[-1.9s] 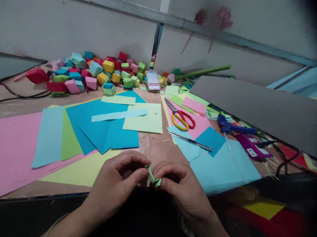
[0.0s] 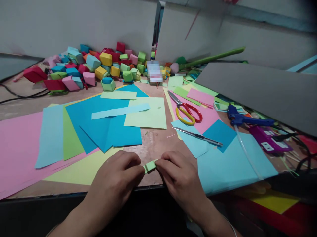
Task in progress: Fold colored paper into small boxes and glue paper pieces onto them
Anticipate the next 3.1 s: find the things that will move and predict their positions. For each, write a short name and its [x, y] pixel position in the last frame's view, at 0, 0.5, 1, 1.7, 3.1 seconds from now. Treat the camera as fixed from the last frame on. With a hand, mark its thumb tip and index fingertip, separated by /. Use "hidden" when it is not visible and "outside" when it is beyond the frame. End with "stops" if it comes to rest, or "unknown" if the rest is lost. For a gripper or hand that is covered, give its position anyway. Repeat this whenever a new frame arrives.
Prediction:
left hand: [140, 170]/[144, 173] [144, 173]/[145, 172] [146, 168]/[143, 182] [138, 170]/[142, 179] [147, 170]/[143, 180]

